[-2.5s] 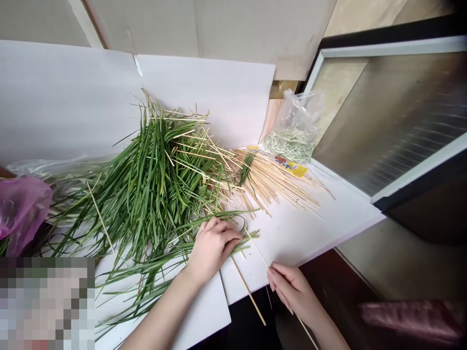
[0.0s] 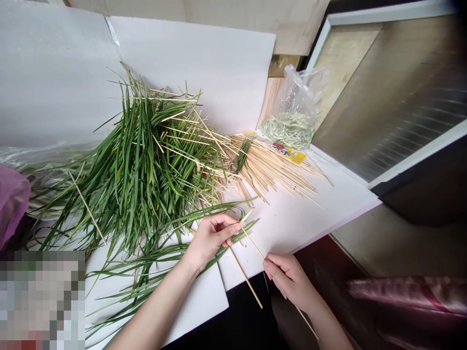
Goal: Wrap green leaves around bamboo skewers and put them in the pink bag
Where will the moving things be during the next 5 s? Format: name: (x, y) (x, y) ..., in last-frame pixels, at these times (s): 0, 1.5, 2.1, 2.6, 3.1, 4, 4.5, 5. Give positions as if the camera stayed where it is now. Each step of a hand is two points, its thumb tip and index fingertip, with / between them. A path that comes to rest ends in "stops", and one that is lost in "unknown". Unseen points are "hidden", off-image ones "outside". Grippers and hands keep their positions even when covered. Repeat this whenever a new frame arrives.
bamboo skewer: (269, 265) (258, 244) (261, 241) (261, 239) (262, 241) (266, 237) (269, 236) (260, 242)
bunch of green chive leaves: (168, 272) (172, 273) (196, 271) (196, 271) (197, 274) (200, 273) (200, 274) (195, 269)
green chive stalk: (217, 239) (224, 250) hidden hidden hidden hidden hidden hidden
left hand: (247, 226)/(240, 231) (260, 240)/(251, 247) (237, 238)/(233, 239) (233, 226)/(231, 240) (237, 235)/(231, 246) (235, 251)/(241, 237) (236, 242)/(241, 237) (195, 198)/(206, 197)
right hand: (262, 259)/(276, 280) (266, 253)/(277, 277) (268, 251)/(279, 275) (268, 251)/(279, 275) (268, 251)/(279, 275) (271, 248)/(279, 273) (273, 246)/(280, 270) (269, 257)/(280, 277)

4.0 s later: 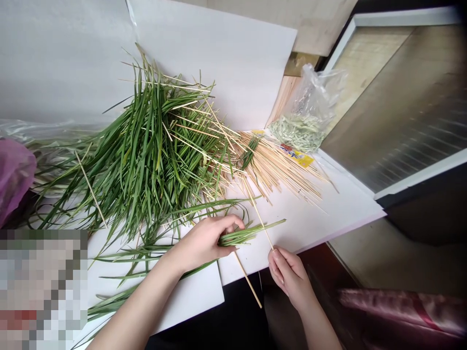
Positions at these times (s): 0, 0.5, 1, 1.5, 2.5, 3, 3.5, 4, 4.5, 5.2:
bamboo skewer: (267, 236) (270, 235) (260, 240) (255, 248) (256, 246) (256, 246) (258, 245) (258, 245) (266, 241) (261, 243)
bunch of green chive leaves: (198, 264) (198, 266) (193, 260) (191, 262) (191, 262) (190, 263) (168, 265) (168, 268) (169, 266) (197, 261)
green chive stalk: hidden hidden (182, 220) (191, 221) (193, 220) (194, 223) (214, 241) (220, 245) hidden hidden
green chive stalk: hidden hidden hidden hidden hidden hidden hidden hidden (212, 243) (201, 227)
left hand: (235, 246)/(243, 233) (238, 238)/(243, 233) (201, 189)/(212, 189) (211, 195)/(208, 207) (213, 198)/(205, 210) (217, 199)/(211, 212) (248, 229)/(239, 238) (256, 240)/(246, 246) (241, 236)/(241, 234) (216, 198)/(216, 202)
right hand: (272, 247)/(277, 273) (274, 245)/(278, 271) (269, 256)/(277, 277) (266, 260)/(281, 280) (266, 258)/(281, 279) (266, 259)/(282, 279) (266, 257)/(281, 278) (266, 258)/(280, 279) (274, 254)/(288, 273) (272, 258)/(284, 279)

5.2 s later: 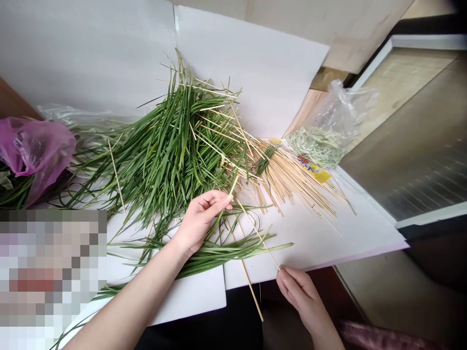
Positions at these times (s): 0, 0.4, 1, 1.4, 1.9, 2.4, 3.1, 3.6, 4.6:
bamboo skewer: (269, 252) (267, 253) (267, 254) (266, 253) (278, 258) (277, 257) (270, 255) stops
bunch of green chive leaves: (203, 259) (203, 259) (202, 260) (208, 264) (208, 264) (214, 264) (206, 260) stops
green chive stalk: (215, 225) (214, 221) (215, 221) (228, 245) hidden hidden hidden hidden hidden
green chive stalk: hidden hidden hidden hidden hidden (219, 242) (217, 228) (217, 228) (228, 240)
left hand: (233, 199)/(231, 203) (233, 199)/(232, 206) (234, 202)/(233, 209) (259, 233)/(249, 241) (251, 225)/(258, 235) (246, 239)/(245, 238) (236, 202)/(236, 209) (238, 205)/(237, 207) (252, 223)/(246, 232)
right hand: (280, 269)/(289, 294) (277, 270)/(288, 296) (277, 270)/(288, 296) (276, 268)/(286, 294) (288, 273)/(300, 303) (284, 270)/(296, 300) (280, 270)/(293, 296) stops

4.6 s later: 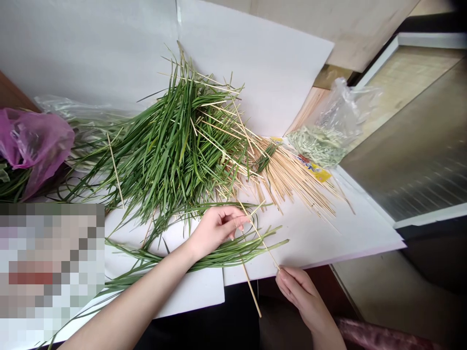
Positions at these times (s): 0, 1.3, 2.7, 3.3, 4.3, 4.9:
green chive stalk: hidden (221, 245) (217, 223) stops
left hand: (252, 220)/(246, 229) (242, 243)/(246, 246) (235, 198)/(233, 203) (235, 198)/(232, 205) stops
right hand: (278, 269)/(292, 292) (279, 274)/(294, 303) (278, 269)/(291, 297) stops

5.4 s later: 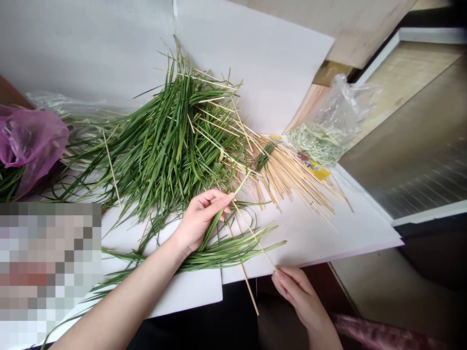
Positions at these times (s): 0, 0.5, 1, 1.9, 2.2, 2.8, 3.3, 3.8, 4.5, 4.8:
bamboo skewer: (266, 253) (265, 253) (266, 252) (263, 286) (266, 275) (263, 256) stops
bunch of green chive leaves: (203, 258) (202, 258) (204, 260) (210, 275) (208, 266) (201, 258) stops
green chive stalk: (215, 222) (216, 225) (227, 239) hidden hidden hidden hidden hidden hidden hidden
green chive stalk: hidden hidden hidden (227, 241) (226, 240) (208, 221) stops
left hand: (233, 197)/(228, 205) (237, 200)/(232, 208) (252, 223)/(244, 231) (248, 245)/(247, 241) (248, 235)/(243, 236) (229, 196)/(229, 197) (232, 198)/(232, 203) (231, 196)/(231, 200) stops
right hand: (275, 267)/(290, 295) (275, 268)/(289, 295) (275, 268)/(287, 295) (281, 310)/(286, 335) (280, 298)/(286, 328) (272, 273)/(282, 303) (272, 274)/(282, 305) (272, 273)/(282, 306) (270, 272)/(282, 302) (270, 270)/(282, 302)

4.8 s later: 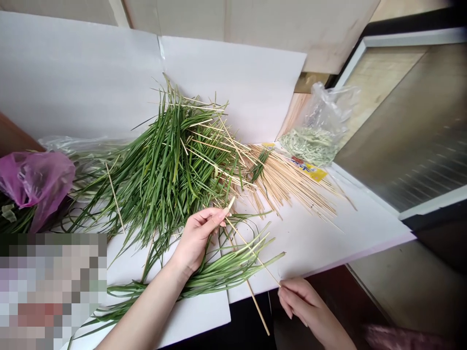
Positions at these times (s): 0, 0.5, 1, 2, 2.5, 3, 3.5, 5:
bamboo skewer: (266, 267) (266, 268) (266, 267) (266, 268) (265, 268) (264, 304) (268, 262) (267, 266)
bunch of green chive leaves: (207, 277) (205, 276) (204, 278) (204, 278) (206, 280) (209, 298) (206, 275) (206, 276)
green chive stalk: (210, 236) (210, 236) (209, 235) (210, 237) (223, 256) hidden hidden hidden
left hand: (229, 213)/(229, 214) (228, 215)/(227, 216) (228, 213)/(226, 218) (232, 220)/(226, 221) (252, 247)/(243, 247) (246, 258)/(243, 247) (232, 219)/(229, 218) (228, 213)/(225, 221)
right hand: (277, 283)/(295, 317) (278, 284)/(295, 317) (280, 286)/(293, 315) (278, 285)/(295, 316) (278, 286)/(294, 319) (292, 321)/(290, 346) (281, 282)/(281, 313) (278, 285)/(282, 319)

